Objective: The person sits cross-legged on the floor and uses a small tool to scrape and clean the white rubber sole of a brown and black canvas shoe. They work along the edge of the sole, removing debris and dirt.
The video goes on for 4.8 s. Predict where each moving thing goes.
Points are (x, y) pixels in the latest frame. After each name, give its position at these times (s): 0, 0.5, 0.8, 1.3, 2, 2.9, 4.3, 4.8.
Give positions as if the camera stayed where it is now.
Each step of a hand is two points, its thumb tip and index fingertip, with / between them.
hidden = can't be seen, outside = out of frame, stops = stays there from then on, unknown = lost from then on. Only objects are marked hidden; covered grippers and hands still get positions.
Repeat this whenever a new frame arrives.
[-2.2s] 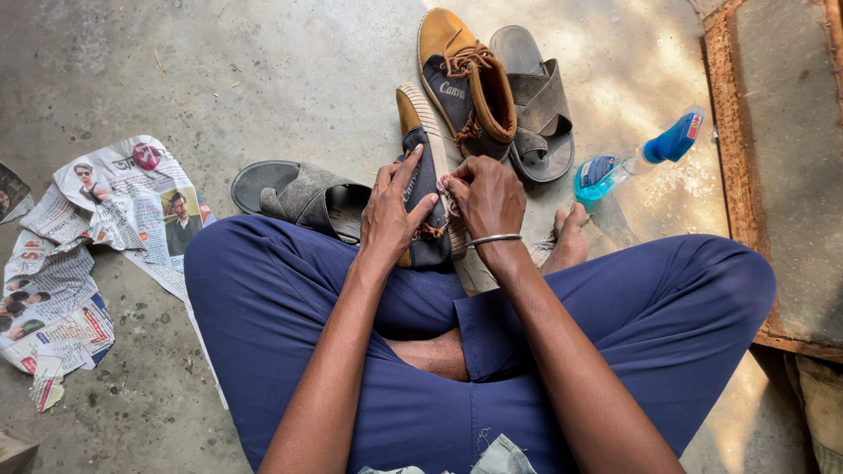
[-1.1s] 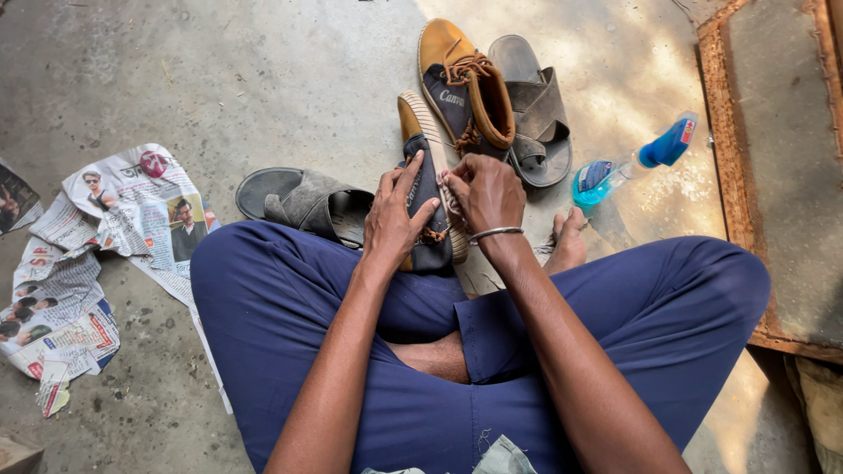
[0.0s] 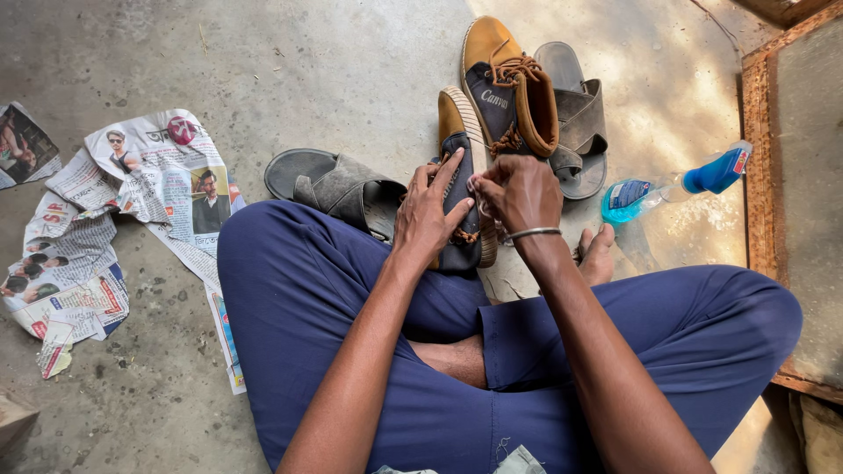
crumpled pink patterned rag: (479, 195) (553, 248) (588, 235) (606, 211) (584, 234) stops
left hand: (471, 204)/(458, 150) (470, 204)/(459, 150) (471, 201)/(457, 147) (471, 198)/(454, 148) (433, 184)/(433, 152) (447, 208)/(426, 215) (446, 200)/(425, 206) (448, 200)/(426, 206)
right hand: (476, 178)/(487, 184) (499, 238)/(504, 245) (492, 221)/(498, 226) (498, 205)/(511, 209) (476, 229)/(499, 201) (489, 218)/(492, 231) (494, 222)/(498, 215) (494, 231)/(502, 221)

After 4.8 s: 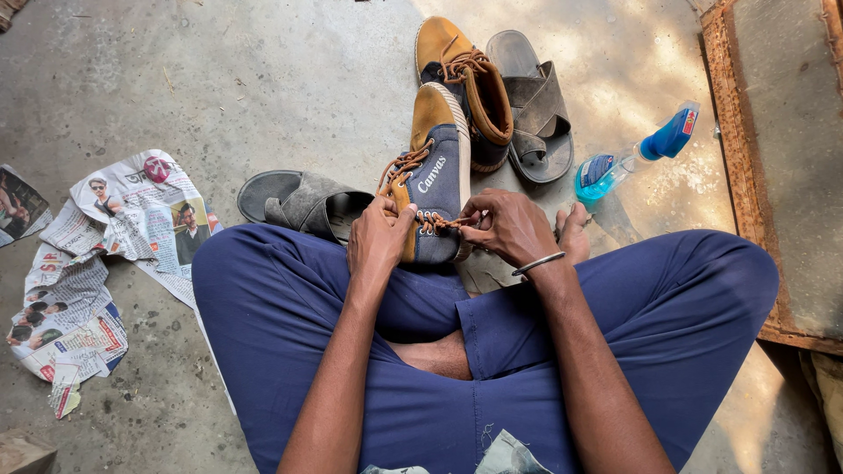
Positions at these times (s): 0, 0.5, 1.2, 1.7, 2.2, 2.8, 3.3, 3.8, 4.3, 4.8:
left hand: (415, 205)/(397, 212) (416, 205)/(397, 212) (415, 206)/(398, 213) (414, 206)/(386, 198) (449, 236)/(444, 214) (449, 230)/(443, 219) (459, 232)/(457, 216) (463, 226)/(455, 219) (416, 190)/(410, 200) (416, 200)/(410, 226)
right hand: (464, 229)/(471, 219) (453, 238)/(453, 220) (457, 232)/(452, 214) (462, 225)/(472, 216) (464, 223)/(471, 213) (478, 229)/(482, 230) (478, 224)/(478, 224) (475, 223)/(475, 222) (474, 223)/(482, 222) (475, 221)/(482, 220)

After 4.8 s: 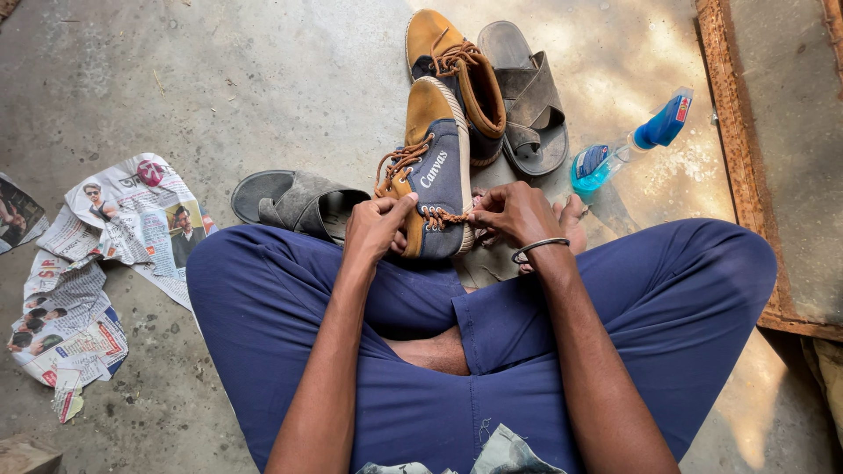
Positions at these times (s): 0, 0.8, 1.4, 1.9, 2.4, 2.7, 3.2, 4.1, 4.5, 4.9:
left hand: (413, 196)/(408, 222) (423, 206)/(421, 205) (442, 228)/(431, 217) (444, 228)/(429, 215) (444, 228)/(434, 209) (440, 216)/(431, 206) (438, 215)/(431, 208) (406, 188)/(422, 200) (406, 192)/(420, 208) (406, 191)/(421, 201)
right hand: (472, 216)/(480, 215) (470, 215)/(471, 215) (468, 219)/(474, 221) (470, 217)/(473, 220) (468, 216)/(472, 221) (470, 213)/(466, 195) (463, 210)/(473, 208) (477, 196)/(492, 201) (476, 205)/(465, 195) (468, 213)/(475, 206)

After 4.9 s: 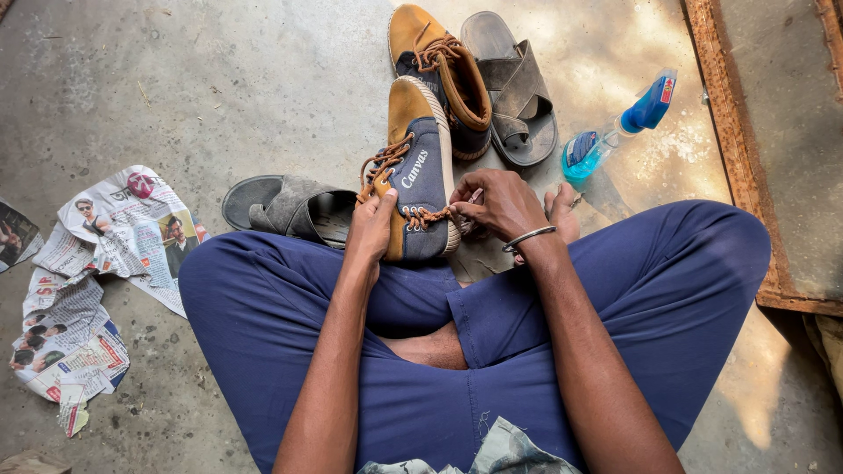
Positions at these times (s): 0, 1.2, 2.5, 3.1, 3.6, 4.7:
left hand: (390, 191)/(407, 199) (392, 191)/(407, 200) (380, 191)/(400, 195) (364, 185)/(388, 188) (380, 190)/(363, 190) (429, 205)/(402, 167)
right hand: (452, 209)/(459, 201) (442, 220)/(454, 205) (450, 195)/(464, 194) (445, 189)/(456, 198) (449, 194)/(457, 205) (469, 215)/(476, 197)

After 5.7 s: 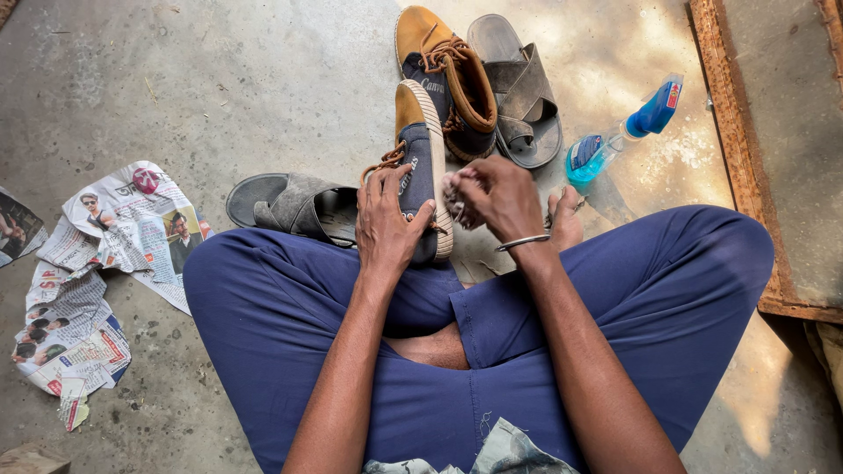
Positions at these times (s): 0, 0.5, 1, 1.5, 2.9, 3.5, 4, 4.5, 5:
right hand: (456, 175)/(466, 175) (478, 172)/(483, 160) (495, 150)/(474, 161) (440, 197)/(448, 193) (436, 196)/(444, 185) (447, 197)/(454, 183) (444, 195)/(453, 184) (446, 199)/(461, 183) (461, 193)/(460, 180)

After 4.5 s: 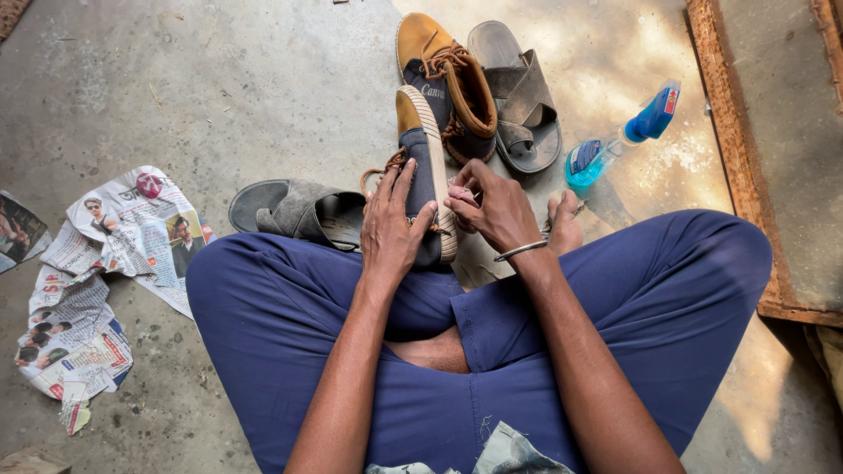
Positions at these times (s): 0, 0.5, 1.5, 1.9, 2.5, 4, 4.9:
crumpled pink patterned rag: (462, 196) (463, 201) (442, 182) (445, 183) (445, 195) (454, 201) (465, 212)
right hand: (447, 200)/(462, 184) (462, 194)/(461, 182) (437, 162)/(443, 164) (434, 165)/(445, 168) (437, 186)/(450, 187) (430, 181)/(441, 183) (450, 189)/(455, 188)

